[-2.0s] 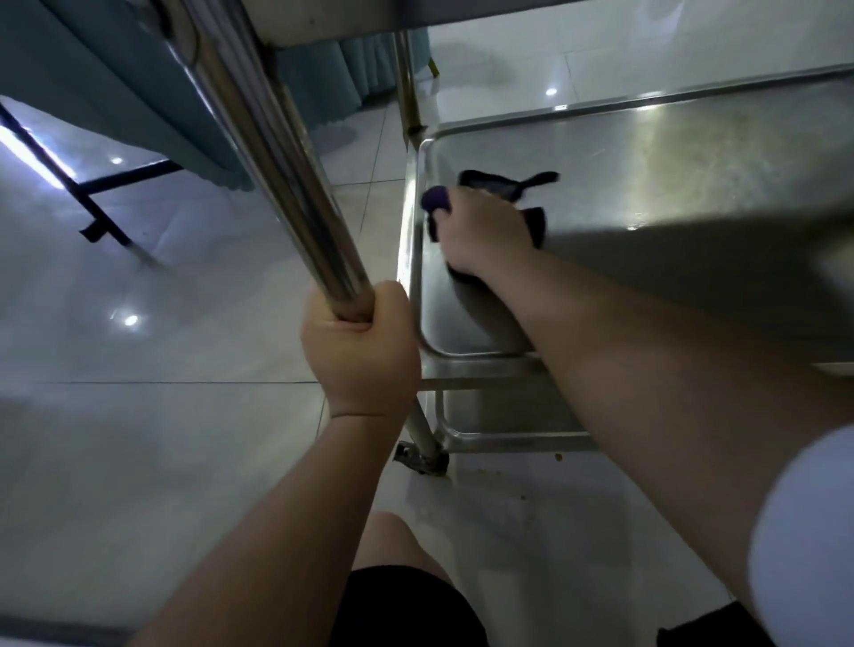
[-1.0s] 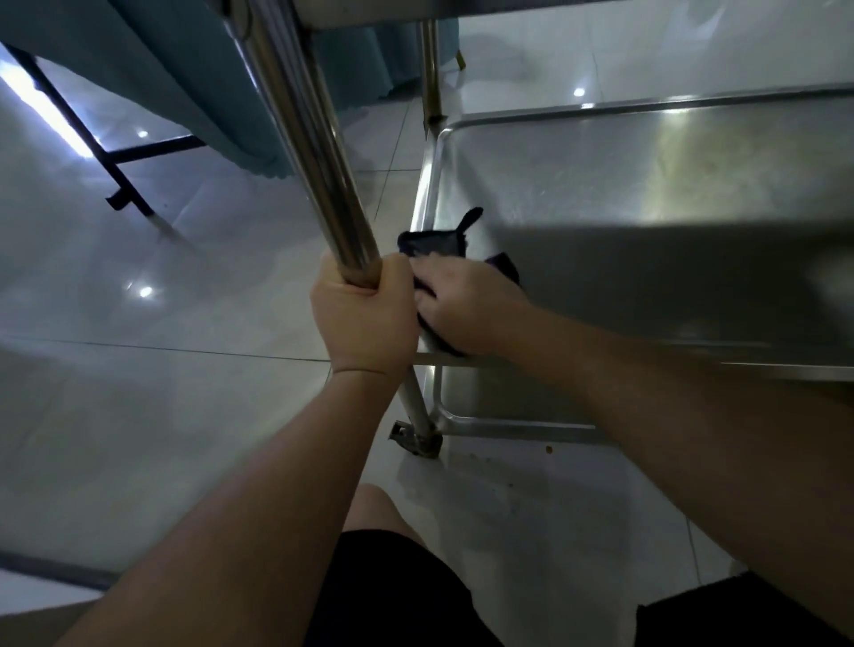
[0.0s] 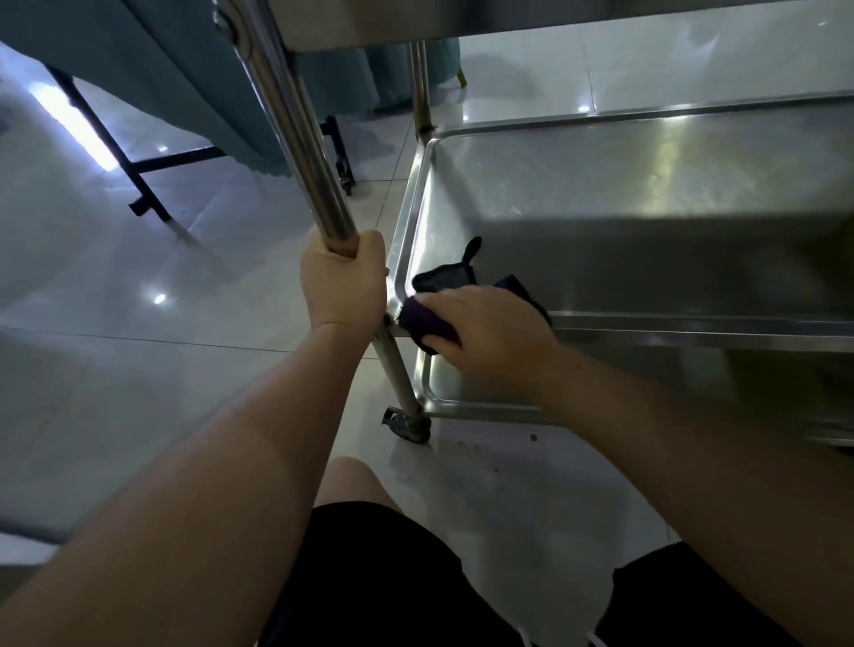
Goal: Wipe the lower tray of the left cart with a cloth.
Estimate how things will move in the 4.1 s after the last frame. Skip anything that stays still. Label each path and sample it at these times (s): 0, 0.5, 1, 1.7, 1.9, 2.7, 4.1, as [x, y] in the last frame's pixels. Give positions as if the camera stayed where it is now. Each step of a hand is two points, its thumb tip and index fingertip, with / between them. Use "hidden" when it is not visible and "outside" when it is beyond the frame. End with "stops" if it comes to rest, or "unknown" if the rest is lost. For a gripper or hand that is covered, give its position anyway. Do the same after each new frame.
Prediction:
dark purple cloth: [460, 304] [633, 308] [812, 315] outside outside outside [812, 226]
left hand: [366, 242]/[358, 246] [414, 335]/[386, 333] [685, 326]/[685, 292] outside outside outside outside
right hand: [426, 335]/[422, 308] [601, 336]/[592, 298] [777, 338]/[774, 298] outside outside outside [789, 206]/[779, 192]

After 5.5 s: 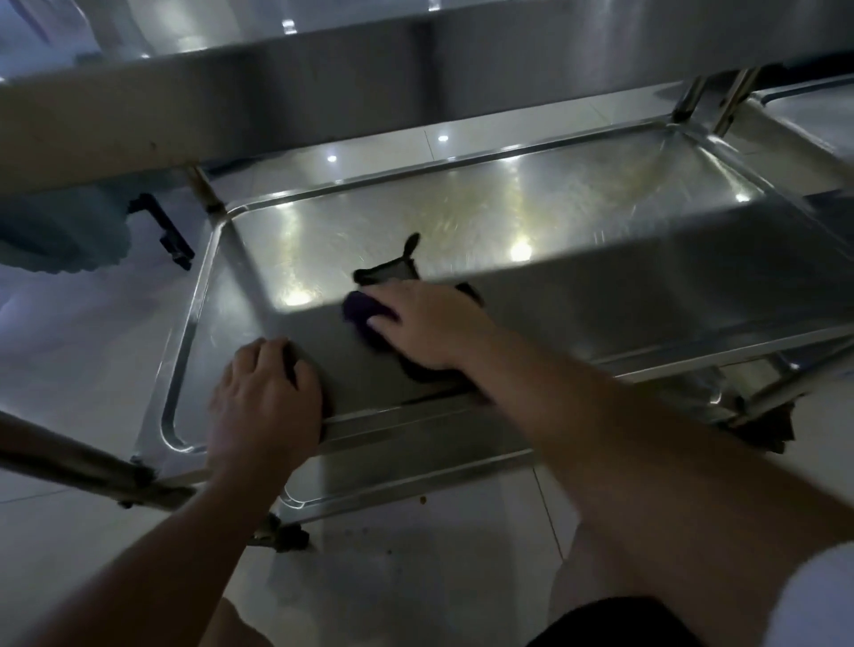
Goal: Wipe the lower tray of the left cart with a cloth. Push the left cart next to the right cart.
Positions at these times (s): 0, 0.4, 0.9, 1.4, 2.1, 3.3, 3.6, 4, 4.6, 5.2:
dark purple cloth: [403, 310] [588, 260] [462, 281] [389, 286] [374, 320] [285, 399] [310, 439] outside hidden hidden
left hand: [301, 363]/[290, 353] [303, 365]/[291, 358] [293, 354]/[275, 332] [219, 371]/[178, 345] [218, 374]/[194, 348] [206, 356]/[191, 331] [234, 386]/[205, 353] outside unknown
right hand: [376, 315]/[371, 287] [554, 241]/[585, 242] [422, 270]/[439, 262] [345, 278]/[373, 272] [331, 323]/[344, 310] [261, 445]/[238, 396] [290, 482]/[267, 474] outside unknown

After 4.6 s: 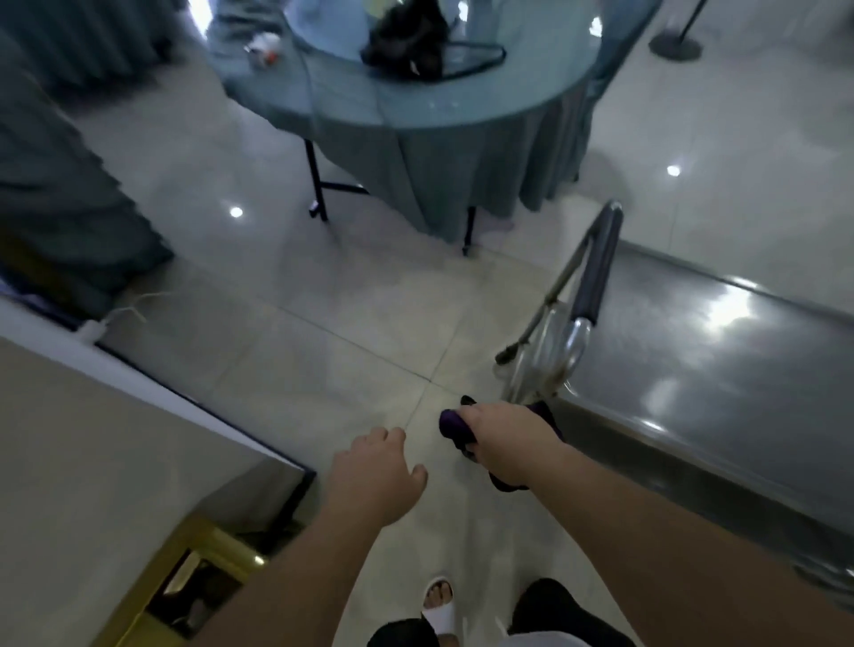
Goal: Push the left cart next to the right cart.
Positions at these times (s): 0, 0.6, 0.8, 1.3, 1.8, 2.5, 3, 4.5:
dark purple cloth: [491, 438] [415, 234] [405, 178] [464, 89] [560, 92] [735, 93] [820, 147] outside
left hand: [423, 461]/[400, 439] [349, 247]/[333, 236] [336, 179]/[321, 174] [414, 65]/[412, 62] [520, 54]/[522, 55] [713, 59]/[719, 61] [834, 98]/[843, 108] outside
right hand: [488, 449]/[468, 441] [401, 238]/[391, 226] [390, 182]/[381, 168] [450, 76]/[454, 76] [555, 83]/[560, 82] [732, 79]/[739, 83] [833, 140]/[830, 148] outside

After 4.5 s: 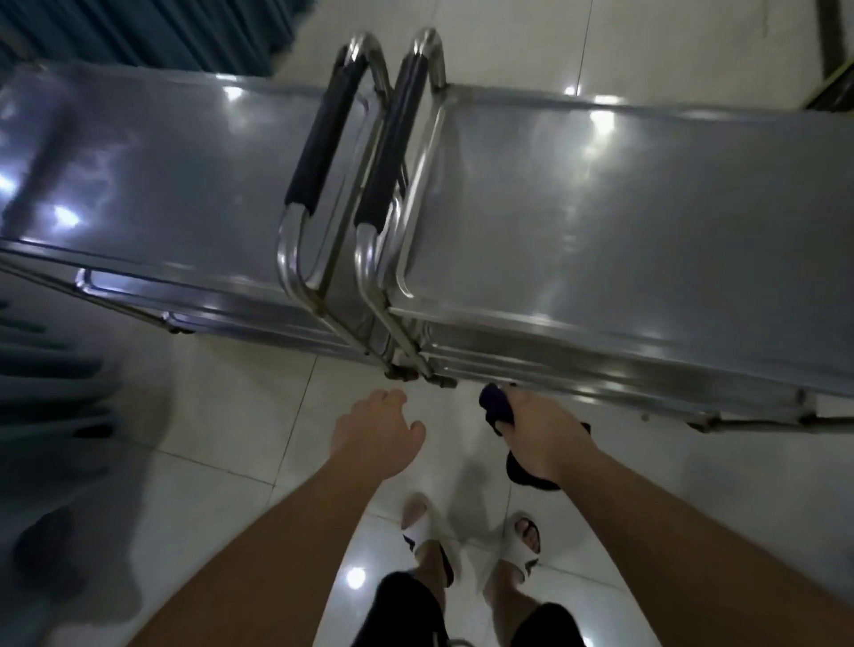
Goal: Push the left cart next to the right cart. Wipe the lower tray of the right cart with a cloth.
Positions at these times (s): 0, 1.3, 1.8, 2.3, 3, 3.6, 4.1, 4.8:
dark purple cloth: [523, 432] [532, 312] [466, 327] [454, 294] [439, 298] [444, 295] [466, 352] [562, 371]
left hand: [418, 417]/[403, 392] [414, 324]/[411, 331] [415, 323]/[413, 332] [414, 325]/[411, 334] [415, 327]/[409, 334] [415, 325]/[413, 336] [415, 326]/[411, 330] [513, 373]/[512, 357]
right hand: [498, 418]/[498, 406] [514, 310]/[520, 293] [457, 337]/[452, 317] [438, 301]/[433, 282] [423, 309]/[418, 291] [426, 295]/[428, 285] [451, 364]/[453, 337] [546, 380]/[553, 355]

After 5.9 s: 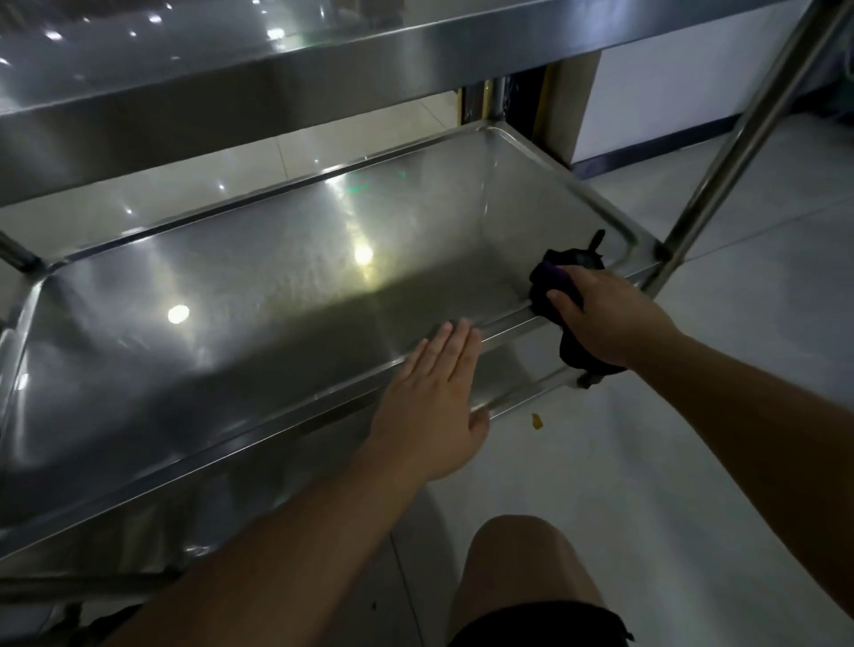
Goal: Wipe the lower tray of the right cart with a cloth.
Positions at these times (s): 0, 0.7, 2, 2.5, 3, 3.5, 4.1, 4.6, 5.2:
dark purple cloth: [576, 296] [592, 231] [450, 270] [468, 241] [578, 228] [596, 241] [398, 286] [352, 262] [327, 314]
left hand: [489, 403]/[473, 323] [483, 423]/[470, 326] [479, 404]/[471, 323] [473, 408]/[473, 328] [476, 410]/[474, 326] [474, 415]/[470, 330] [476, 417]/[472, 328] [477, 416]/[468, 334] [67, 432]/[51, 415]
right hand: [550, 291]/[556, 270] [576, 209]/[594, 200] [438, 279]/[418, 257] [443, 240]/[436, 225] [555, 206]/[573, 202] [580, 232]/[586, 225] [393, 306]/[367, 283] [325, 266]/[316, 254] [282, 317]/[308, 296]

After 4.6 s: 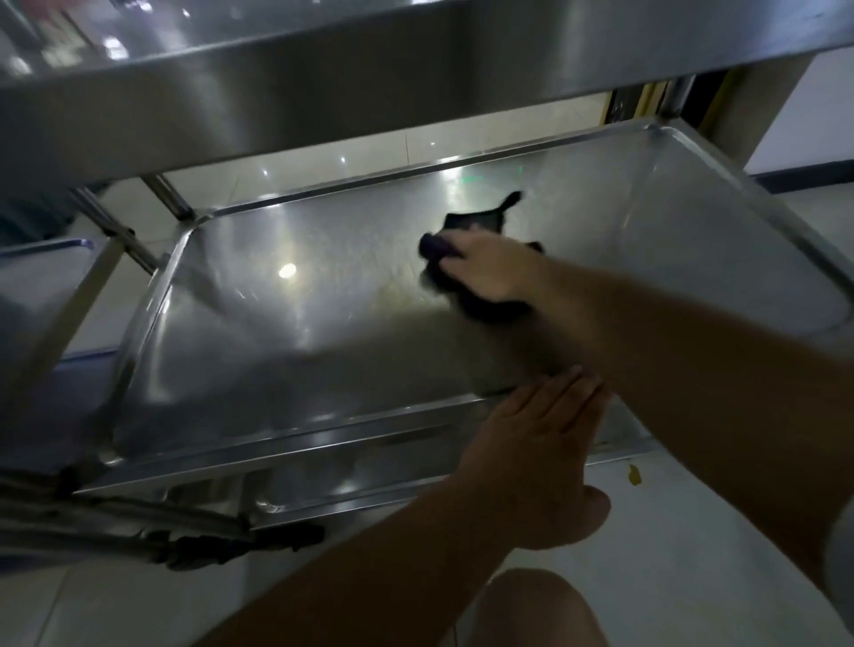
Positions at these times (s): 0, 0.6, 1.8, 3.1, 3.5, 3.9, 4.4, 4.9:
dark purple cloth: [475, 261] [440, 315] [399, 308] [506, 344] [391, 412] [226, 508] [326, 534] [270, 475]
left hand: [599, 480]/[607, 377] [188, 381]/[179, 360] [175, 400]/[168, 362] [179, 400]/[167, 363] [175, 397]/[163, 363] [164, 397]/[169, 386] [125, 524]/[142, 486] [211, 568]/[201, 582]
right hand: [446, 262]/[438, 247] [395, 310]/[423, 291] [371, 314]/[367, 286] [462, 329]/[503, 295] [339, 442]/[372, 379] [213, 555]/[189, 486] [301, 536]/[295, 512] [245, 465]/[257, 448]

